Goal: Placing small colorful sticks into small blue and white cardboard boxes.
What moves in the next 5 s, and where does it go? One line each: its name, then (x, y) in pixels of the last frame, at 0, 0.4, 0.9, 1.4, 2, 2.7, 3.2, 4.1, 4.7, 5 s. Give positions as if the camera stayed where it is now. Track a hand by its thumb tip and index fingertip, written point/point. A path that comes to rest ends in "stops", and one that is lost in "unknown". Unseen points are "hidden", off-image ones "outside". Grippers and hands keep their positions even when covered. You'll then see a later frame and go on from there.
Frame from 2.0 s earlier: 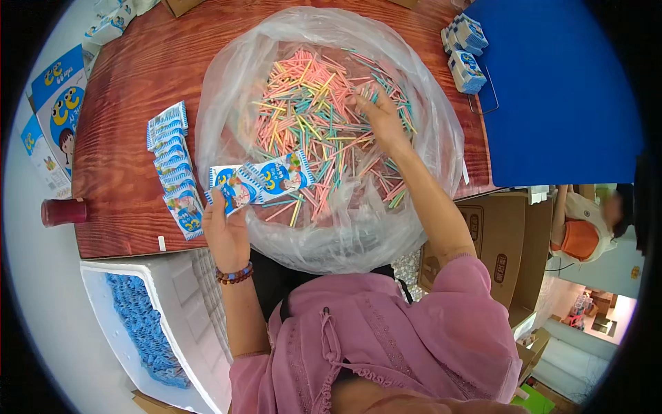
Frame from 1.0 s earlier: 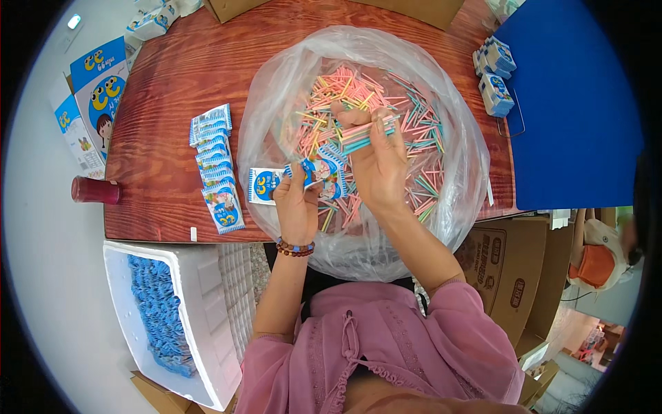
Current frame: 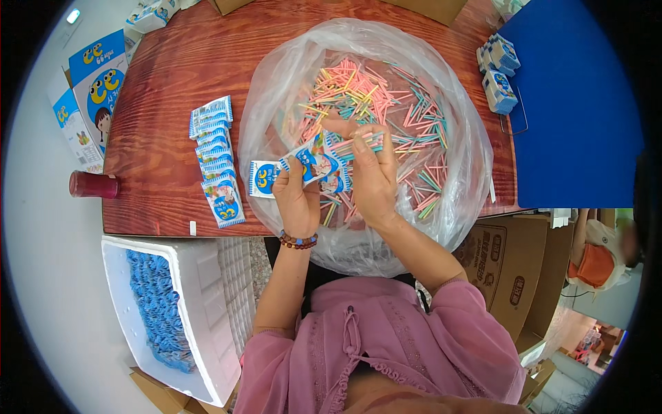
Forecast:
blue and white candy pouch: (312, 161) (312, 161) (311, 160) (311, 162) (315, 159) (314, 163) (308, 168) (269, 169) (226, 201) (227, 205)
blue and white candy pouch: (337, 181) (337, 181) (337, 181) (337, 181) (337, 181) (337, 181) (337, 181) (337, 181) (337, 181) (325, 175)
right hand: (360, 138)/(353, 135) (366, 134)/(358, 125) (358, 134)/(355, 126) (350, 141)/(343, 133) (330, 154)/(322, 119) (406, 126)/(409, 122) (336, 146)/(328, 140) (285, 150)/(275, 126) (285, 159)/(282, 144) (332, 172)/(329, 152)

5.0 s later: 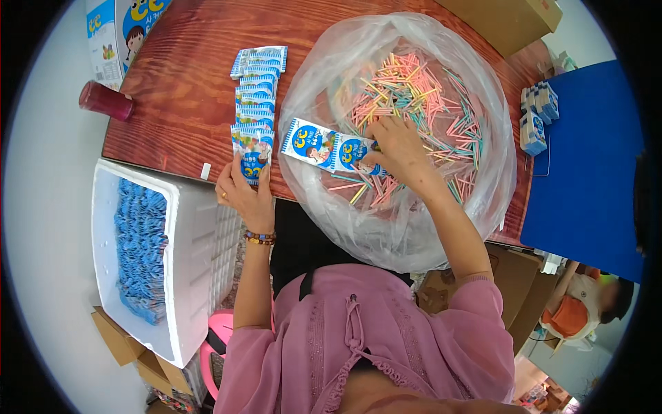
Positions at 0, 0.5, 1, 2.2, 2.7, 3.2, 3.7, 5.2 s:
blue and white candy pouch: (359, 155) (356, 138) (356, 150) (336, 151) (330, 152) (337, 155) (332, 154) (311, 144)
large clear plastic bag of colorful sticks: (399, 139) (399, 139) (399, 139) (399, 139) (399, 141) (398, 140) (407, 128) (426, 136)
left hand: (269, 169)/(240, 154) (322, 155)/(298, 127) (348, 142)/(348, 137) (322, 137)/(336, 140) (314, 144)/(325, 142) (319, 142)/(333, 141) (309, 143)/(324, 144) (295, 134)/(311, 131)
right hand: (369, 154)/(373, 134) (383, 132)/(383, 127) (377, 146)/(375, 142) (400, 147)/(394, 135) (485, 117)/(484, 116) (482, 127)/(484, 132) (476, 61)/(469, 68) (504, 75)/(505, 58)

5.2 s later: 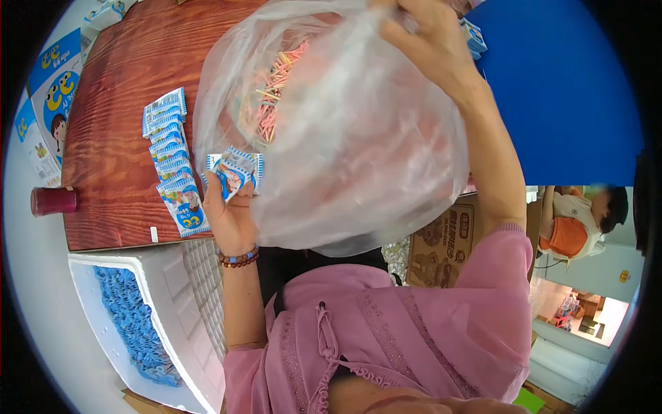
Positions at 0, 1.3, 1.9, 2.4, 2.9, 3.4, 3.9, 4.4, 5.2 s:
blue and white candy pouch: (233, 174) (247, 189) (273, 189) (275, 188) (274, 188) (273, 187) (275, 186) (274, 186) (274, 169)
large clear plastic bag of colorful sticks: (329, 126) (328, 140) (330, 133) stops
bunch of mixed-color sticks: hidden hidden hidden hidden (361, 98) (364, 90) (362, 100) (355, 101) (371, 87)
left hand: (210, 174)/(224, 164) (220, 186)/(232, 175) (242, 179)/(253, 168) (247, 179)/(258, 170) (247, 179)/(257, 169) (246, 180)/(256, 169) (249, 179)/(256, 170) (250, 178)/(257, 168) (251, 163)/(266, 160)
right hand: (388, 25)/(383, 6) (380, 231)/(370, 202) (364, 129)/(358, 114) (361, 128)/(355, 115) (359, 119)/(355, 108) (354, 102)/(350, 92) (354, 103)/(352, 99) (345, 111)/(341, 106) (369, 76)/(354, 80)

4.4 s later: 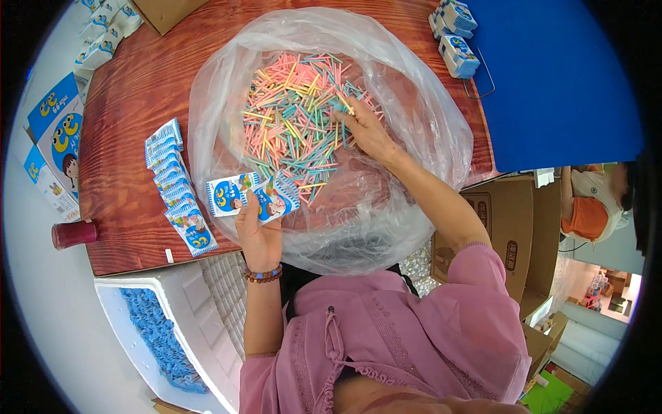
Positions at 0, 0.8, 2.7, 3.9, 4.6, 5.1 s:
blue and white candy pouch: (273, 200) (269, 185) (284, 161) (276, 156) (261, 170) (265, 177)
bunch of mixed-color sticks: (346, 103) (357, 87) hidden hidden hidden hidden
left hand: (249, 195)/(255, 184) (247, 181)/(261, 177) (259, 159)/(279, 151) (266, 160)/(265, 148) (242, 170)/(247, 165) (243, 172)/(251, 171)
right hand: (338, 115)/(334, 111) (353, 77)/(339, 83) (310, 128)/(281, 129) (291, 135)/(284, 132) (313, 136)/(319, 137) (302, 126)/(310, 131)

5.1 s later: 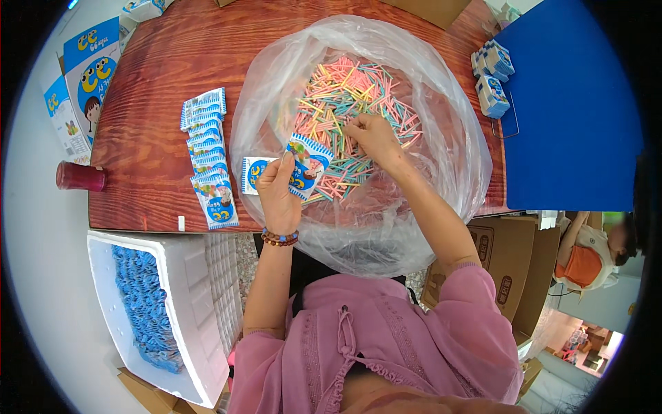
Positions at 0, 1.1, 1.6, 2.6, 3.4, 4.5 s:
blue and white candy pouch: (305, 167) (310, 170) (312, 173) (299, 156) (213, 204) (213, 197)
left hand: (285, 157)/(293, 157) (292, 164)/(298, 161) (291, 168)/(298, 167) (279, 158)/(286, 152) (227, 221)/(200, 211) (236, 194)/(204, 179)
right hand: (345, 128)/(351, 135) (345, 134)/(352, 135) (356, 118)/(352, 115) (325, 151)/(317, 138) (219, 193)/(224, 189) (289, 153)/(290, 152)

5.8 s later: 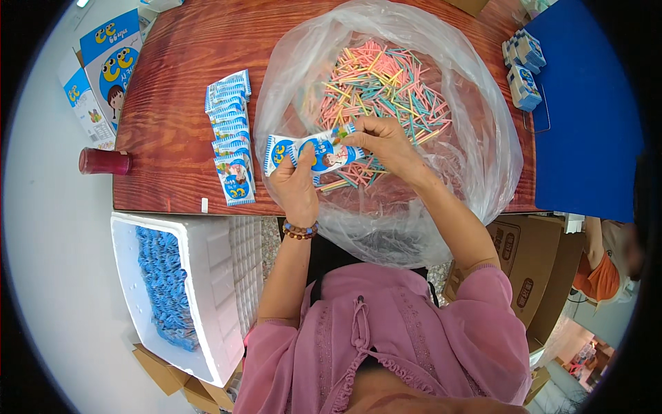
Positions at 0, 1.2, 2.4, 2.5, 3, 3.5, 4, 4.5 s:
blue and white candy pouch: (325, 151) (329, 153) (326, 152) (329, 151) (337, 145) (323, 148) (326, 147) (313, 147)
bunch of pink sticks: hidden hidden (413, 64) (401, 76) (406, 86) (377, 122) (352, 128) hidden
left hand: (307, 147)/(309, 146) (297, 152)/(309, 158) (299, 154)/(310, 156) (302, 152)/(312, 155) (306, 143)/(320, 152) (304, 144)/(323, 149) (302, 145)/(320, 142) (290, 151)/(305, 146)
right hand: (345, 139)/(352, 147) (396, 66)/(398, 66) (404, 67)/(399, 64) (399, 75)/(395, 71) (406, 72)/(391, 73) (382, 114)/(370, 111) (361, 128)/(343, 114) (403, 79)/(399, 75)

